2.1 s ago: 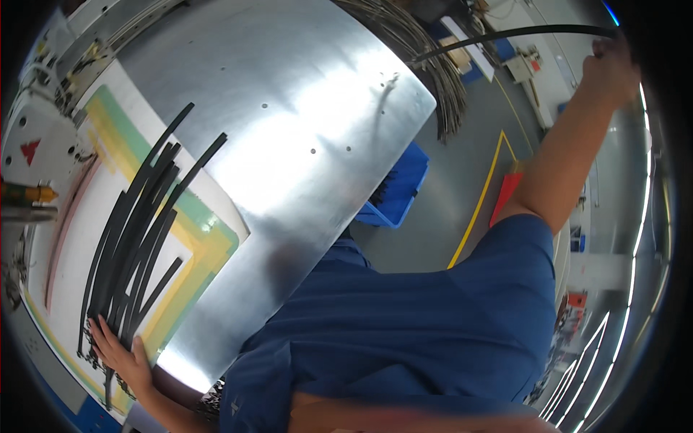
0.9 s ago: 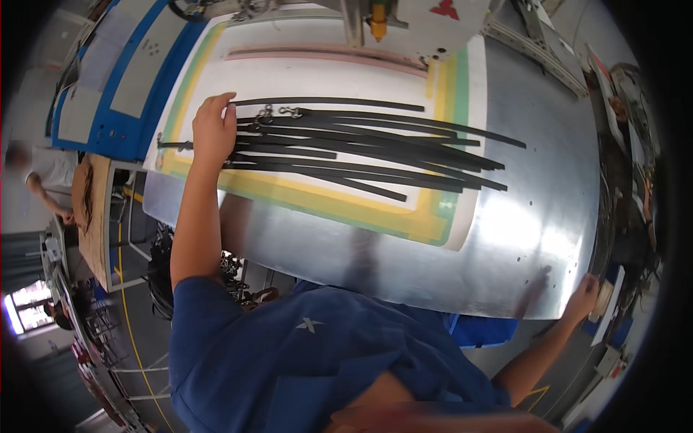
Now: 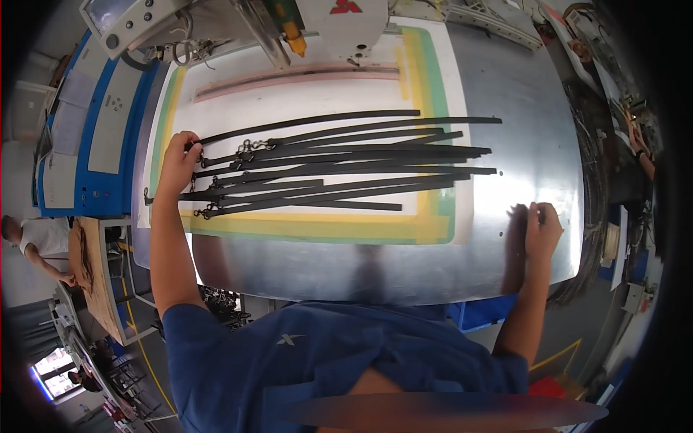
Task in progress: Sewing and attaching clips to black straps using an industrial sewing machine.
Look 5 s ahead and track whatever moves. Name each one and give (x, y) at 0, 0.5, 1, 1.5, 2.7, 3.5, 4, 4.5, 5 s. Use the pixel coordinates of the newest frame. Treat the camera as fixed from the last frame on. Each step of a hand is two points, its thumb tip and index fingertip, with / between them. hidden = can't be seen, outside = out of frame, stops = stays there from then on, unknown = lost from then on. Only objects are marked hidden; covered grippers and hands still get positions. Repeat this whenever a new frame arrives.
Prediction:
black strap with metal clip: (305, 119) (305, 119) (305, 119) (295, 128) (336, 119) (338, 91) (327, 84) (334, 79) (328, 79)
small thread snips: hidden hidden hidden hidden (255, 117) (264, 115) (260, 105) (272, 92) (266, 95)
left hand: (195, 146)/(194, 140) (167, 182)/(163, 164) (214, 202)/(204, 165) (217, 160)/(219, 140) (241, 121)/(241, 99) (248, 118)/(247, 86) (239, 109)/(240, 95) (233, 101)/(240, 89) (227, 104)/(240, 90)
right hand: (533, 206)/(536, 208) (537, 151)/(537, 144) (509, 159)/(515, 157) (452, 129)/(461, 124) (259, 112)/(254, 108) (270, 107)/(262, 105) (261, 99)/(247, 93) (276, 86)/(261, 86) (270, 88)/(258, 89)

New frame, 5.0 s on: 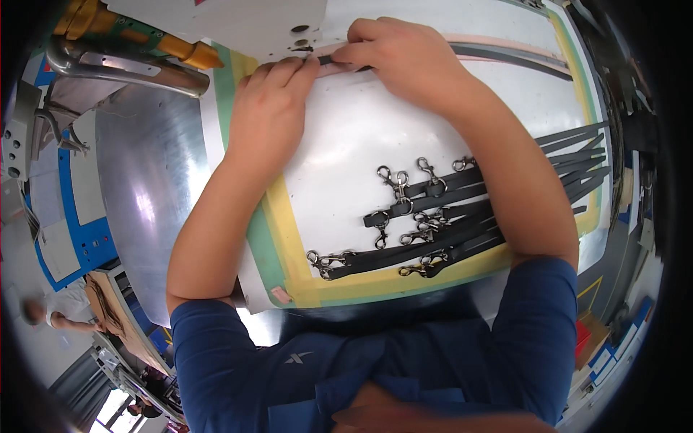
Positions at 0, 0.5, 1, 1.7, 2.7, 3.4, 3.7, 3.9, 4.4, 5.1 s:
black strap with metal clip: (460, 50) (458, 50) (474, 46) (439, 42) (460, 44) (450, 43) stops
small thread snips: (366, 68) (363, 69) (365, 34) hidden hidden hidden hidden hidden (373, 77) (363, 79)
left hand: (292, 88)/(312, 61) (292, 92)/(314, 60) (324, 91)/(324, 58) (323, 95)/(320, 57) (319, 96)/(316, 58) (320, 97)/(314, 59) (331, 90)/(322, 51) (330, 94)/(318, 55) (327, 105)/(314, 65) (321, 106)/(305, 60)
right hand: (373, 56)/(347, 58) (367, 57)/(340, 58) (364, 44)/(355, 35) (454, 43)/(470, 21) (570, 71)/(577, 66) (566, 82)/(561, 62) (570, 75)/(567, 60) (505, 61)/(510, 61) (379, 83)/(374, 59) (369, 83)/(370, 65)

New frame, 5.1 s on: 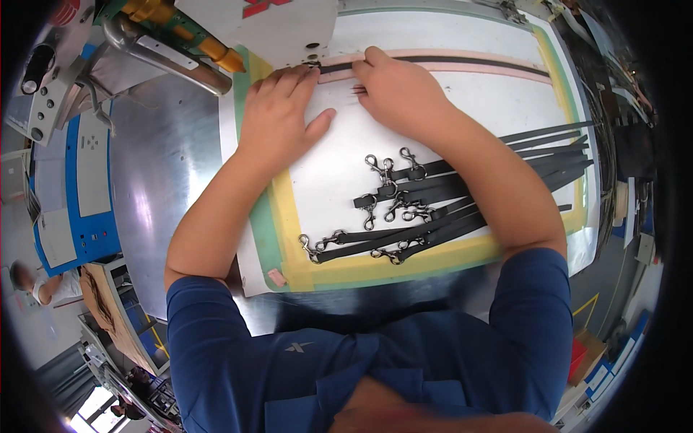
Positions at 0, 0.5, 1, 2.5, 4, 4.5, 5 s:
black strap with metal clip: (439, 58) (438, 59) (437, 59) (433, 58) (427, 57) (423, 54) (436, 56)
small thread snips: (361, 90) (359, 90) (359, 90) (364, 86) (457, 78) (469, 77) (485, 79)
right hand: (366, 93)/(367, 78) (365, 92)/(369, 79) (365, 91)/(367, 78) (368, 91)/(367, 65) (462, 81)/(449, 61) (474, 79)/(464, 62) (485, 79)/(473, 63)

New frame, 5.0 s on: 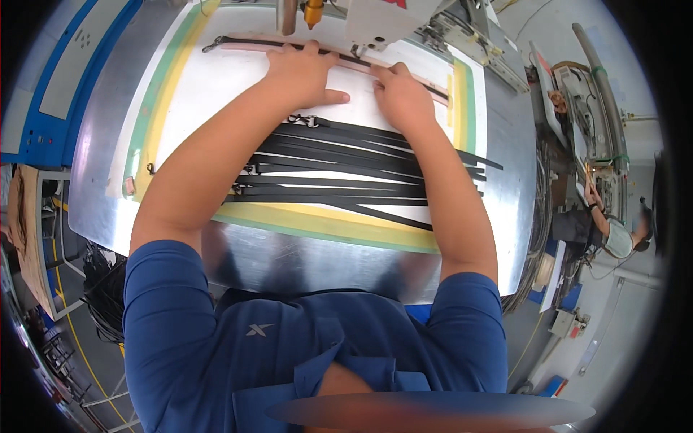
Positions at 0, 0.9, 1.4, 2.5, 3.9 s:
small thread snips: (380, 88) (428, 105) (424, 106) (421, 106) (440, 95)
left hand: (341, 101)/(332, 56) (357, 101)/(341, 58) (397, 116)/(384, 74) (398, 121)/(397, 79) (291, 70)/(283, 44)
right hand: (378, 86)/(375, 72) (429, 104)/(426, 91) (423, 104)/(422, 90) (419, 106)/(420, 89) (443, 103)/(441, 88)

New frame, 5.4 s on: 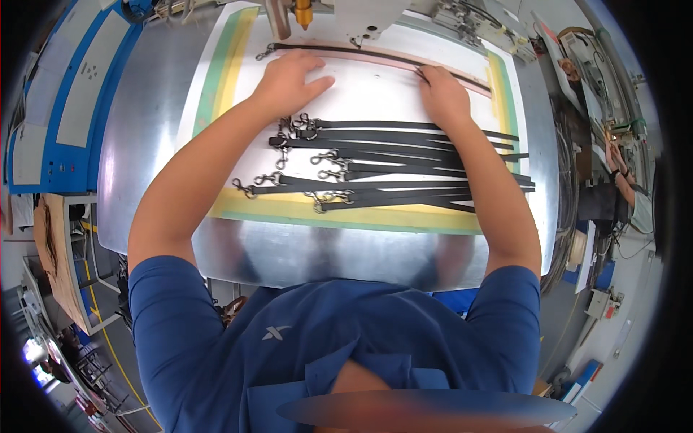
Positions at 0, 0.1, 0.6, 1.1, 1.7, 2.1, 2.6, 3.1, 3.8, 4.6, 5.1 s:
black strap with metal clip: (384, 55) (396, 58) (425, 68) (422, 67) (417, 67) (418, 67) (417, 64) (416, 65) (419, 68) (401, 60) (389, 60)
small thread snips: (421, 74) (416, 71) (372, 64) (364, 66) (352, 72) (350, 71) (352, 68) (354, 70) (360, 65) (396, 70) (393, 72)
left hand: (326, 77)/(317, 63) (317, 80)/(310, 63) (335, 90)/(334, 52) (311, 75)/(307, 50) (322, 79)/(318, 51) (320, 80)/(314, 53) (321, 78)/(314, 51) (326, 78)/(317, 51) (340, 75)/(324, 54) (329, 76)/(321, 50) (364, 90)/(349, 53)
right hand: (422, 80)/(422, 73) (419, 75)/(415, 69) (373, 64)/(368, 61) (367, 68)/(365, 64) (356, 74)/(355, 67) (355, 73)/(352, 66) (355, 73)/(353, 65) (357, 72)/(354, 65) (358, 66)/(356, 55) (398, 71)/(389, 62) (400, 76)/(390, 66)

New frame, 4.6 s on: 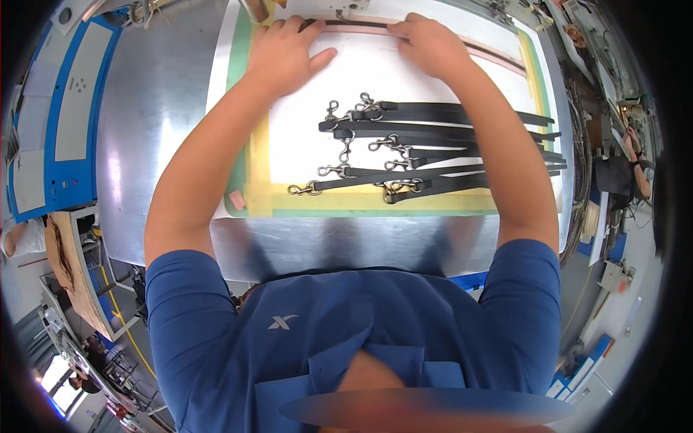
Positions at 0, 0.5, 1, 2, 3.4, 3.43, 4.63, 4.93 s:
black strap with metal clip: (406, 29) (393, 29) (417, 32) (427, 36) (429, 37) (431, 38) (381, 31) (355, 32)
small thread snips: (402, 40) (398, 42) (457, 56) (468, 61) (497, 78) (498, 79) (508, 87) (502, 86)
left hand: (329, 52)/(316, 24) (368, 64)/(348, 25) (383, 66)/(356, 32) (434, 75)/(414, 36) (489, 88)/(471, 52) (490, 89)/(473, 52) (305, 27)/(275, 18) (263, 20)/(238, 27)
right hand: (404, 41)/(393, 32) (407, 46)/(394, 36) (462, 57)/(452, 47) (475, 63)/(463, 52) (504, 80)/(495, 66) (504, 80)/(496, 67) (509, 90)/(504, 78) (505, 89)/(500, 78)

